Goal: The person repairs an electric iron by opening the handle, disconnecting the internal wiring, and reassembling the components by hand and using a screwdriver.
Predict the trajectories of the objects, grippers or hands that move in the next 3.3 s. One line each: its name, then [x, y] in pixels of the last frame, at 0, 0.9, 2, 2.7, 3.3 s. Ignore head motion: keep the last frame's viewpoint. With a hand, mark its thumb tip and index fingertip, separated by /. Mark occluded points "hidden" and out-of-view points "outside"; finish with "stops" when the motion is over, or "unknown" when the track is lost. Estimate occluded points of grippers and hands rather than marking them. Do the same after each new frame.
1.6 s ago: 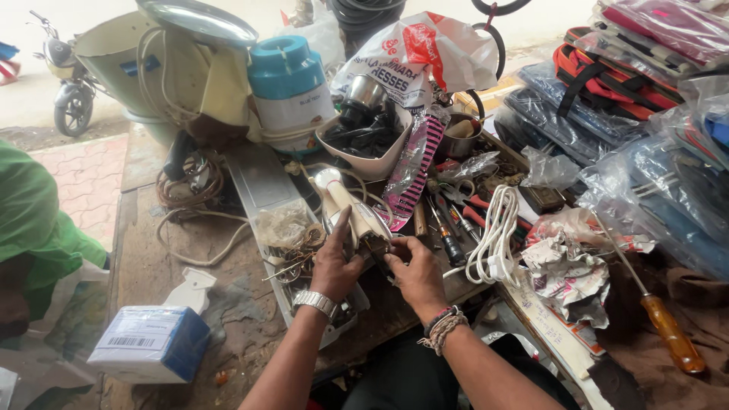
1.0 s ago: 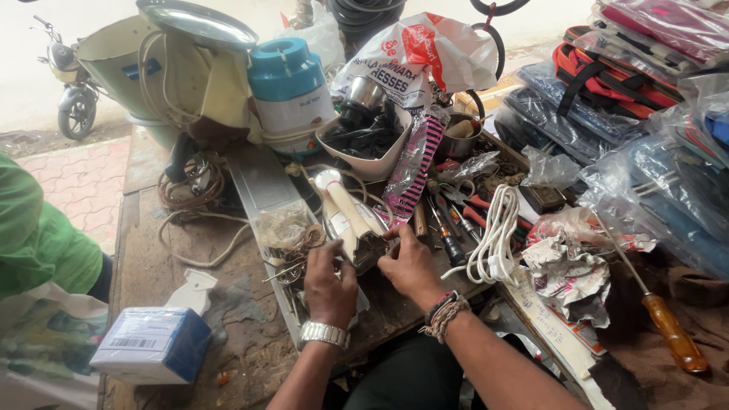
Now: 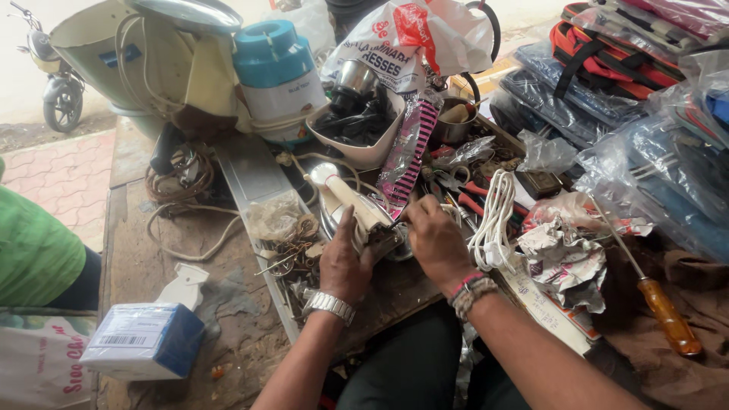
left hand: [370, 251]/[346, 205] [369, 261]/[365, 255] [365, 267]/[363, 261] [370, 273]/[368, 268] [363, 264]/[360, 258]
right hand: [408, 219]/[407, 210] [388, 250]/[391, 234] [382, 234]/[384, 231] [369, 247]/[379, 244] [381, 239]/[384, 240]

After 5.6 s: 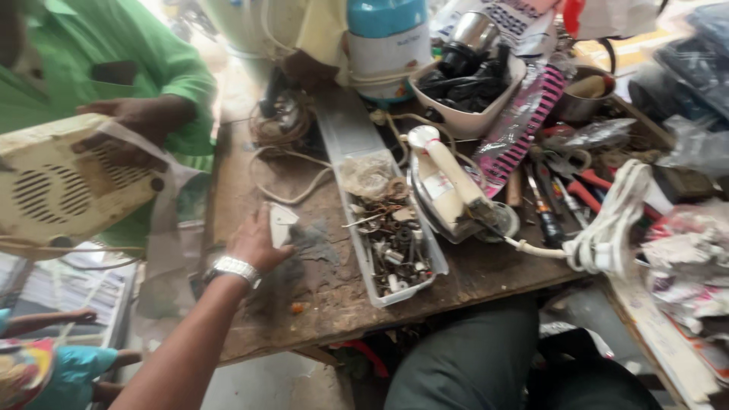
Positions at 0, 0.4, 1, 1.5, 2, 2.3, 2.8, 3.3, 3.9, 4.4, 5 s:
cream and chrome electric iron: [445, 182] [445, 182] [445, 182] [445, 182] [445, 182] [445, 182] [439, 163] stops
bundled white power cord with plug: [609, 224] [609, 224] [609, 224] [609, 224] [608, 216] [603, 192] stops
white plastic iron cover plate: [280, 225] [283, 228] [480, 260] [466, 269] [466, 269] [478, 256] [486, 280] stops
left hand: [293, 251]/[263, 198] [294, 249]/[267, 193] [465, 285]/[463, 246] [440, 239]/[437, 221] [393, 227]/[396, 214] [364, 238]/[358, 230] [439, 220]/[433, 171] [427, 214]/[423, 164] stops
right hand: [644, 208]/[681, 168] [677, 236]/[709, 204] [664, 235]/[679, 213] [490, 286]/[488, 271] [472, 222]/[473, 213] [472, 275]/[490, 252] [452, 212]/[457, 210] [448, 212]/[454, 211] stops

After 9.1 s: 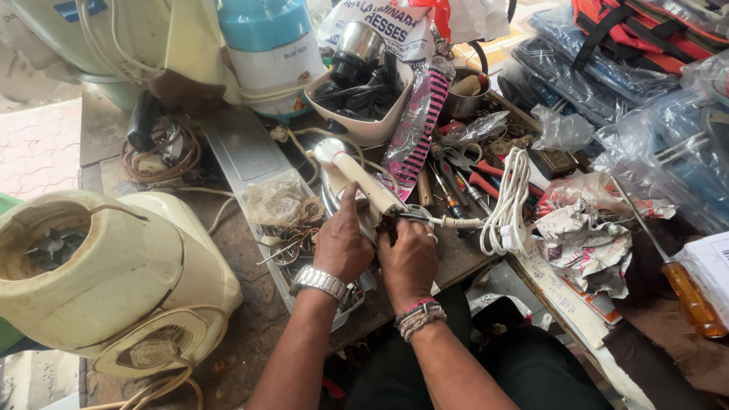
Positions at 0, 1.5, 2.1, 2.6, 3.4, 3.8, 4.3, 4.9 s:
left hand: [369, 235]/[350, 182] [380, 249]/[376, 240] [396, 237]/[395, 240] [392, 239]/[388, 235] [388, 239]/[387, 234] stops
right hand: [385, 232]/[395, 232] [414, 238]/[411, 233] [402, 242]/[402, 239] [404, 241]/[398, 236] [398, 239]/[399, 232] [395, 237]/[398, 232] [395, 236]/[397, 231] [394, 236]/[390, 232]

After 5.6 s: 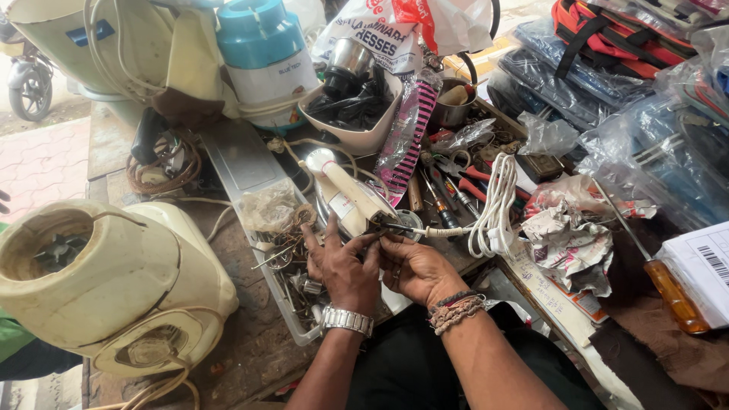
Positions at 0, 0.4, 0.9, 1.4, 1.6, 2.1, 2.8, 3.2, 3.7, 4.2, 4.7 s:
left hand: [378, 245]/[376, 239] [380, 247]/[377, 239] [378, 248]/[373, 245] [376, 250]/[372, 245] [370, 246]/[363, 232] [366, 242]/[337, 192] [361, 249]/[338, 187] [377, 251]/[350, 190] [374, 244]/[354, 187] [371, 241]/[353, 193] [374, 239]/[348, 192]
right hand: [388, 238]/[384, 234] [391, 240]/[387, 239] [393, 242]/[400, 237] [384, 245]/[379, 235] [380, 244]/[380, 236] [376, 242]/[373, 230] [388, 236]/[384, 225] [392, 243]/[386, 232] stops

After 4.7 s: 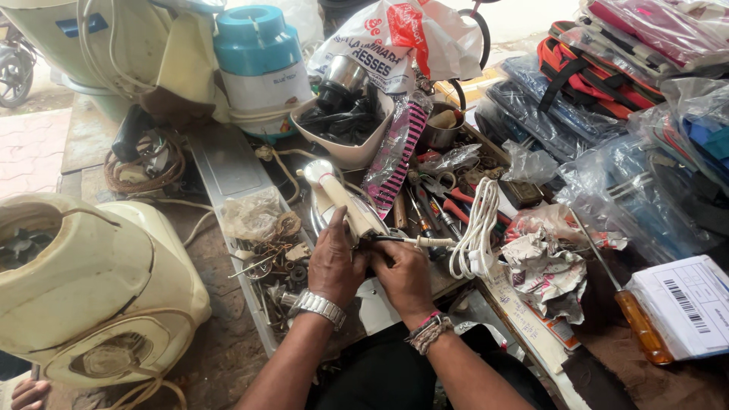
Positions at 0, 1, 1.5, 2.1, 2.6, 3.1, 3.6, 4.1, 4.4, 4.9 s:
left hand: [360, 252]/[339, 203] [354, 255]/[337, 200] [359, 258]/[339, 203] [357, 262]/[337, 204] [357, 260]/[337, 202] [363, 260]/[338, 201] [355, 242]/[351, 238] [368, 251]/[363, 261] [370, 256]/[370, 251] [371, 257]/[375, 254]
right hand: [370, 253]/[368, 246] [381, 249]/[381, 247] [382, 260]/[386, 264] [373, 253]/[376, 258] [374, 256]/[378, 258] [402, 267]/[399, 269] [421, 265]/[416, 266] [403, 268]/[402, 264] [384, 261]/[384, 257] [384, 257]/[382, 255]

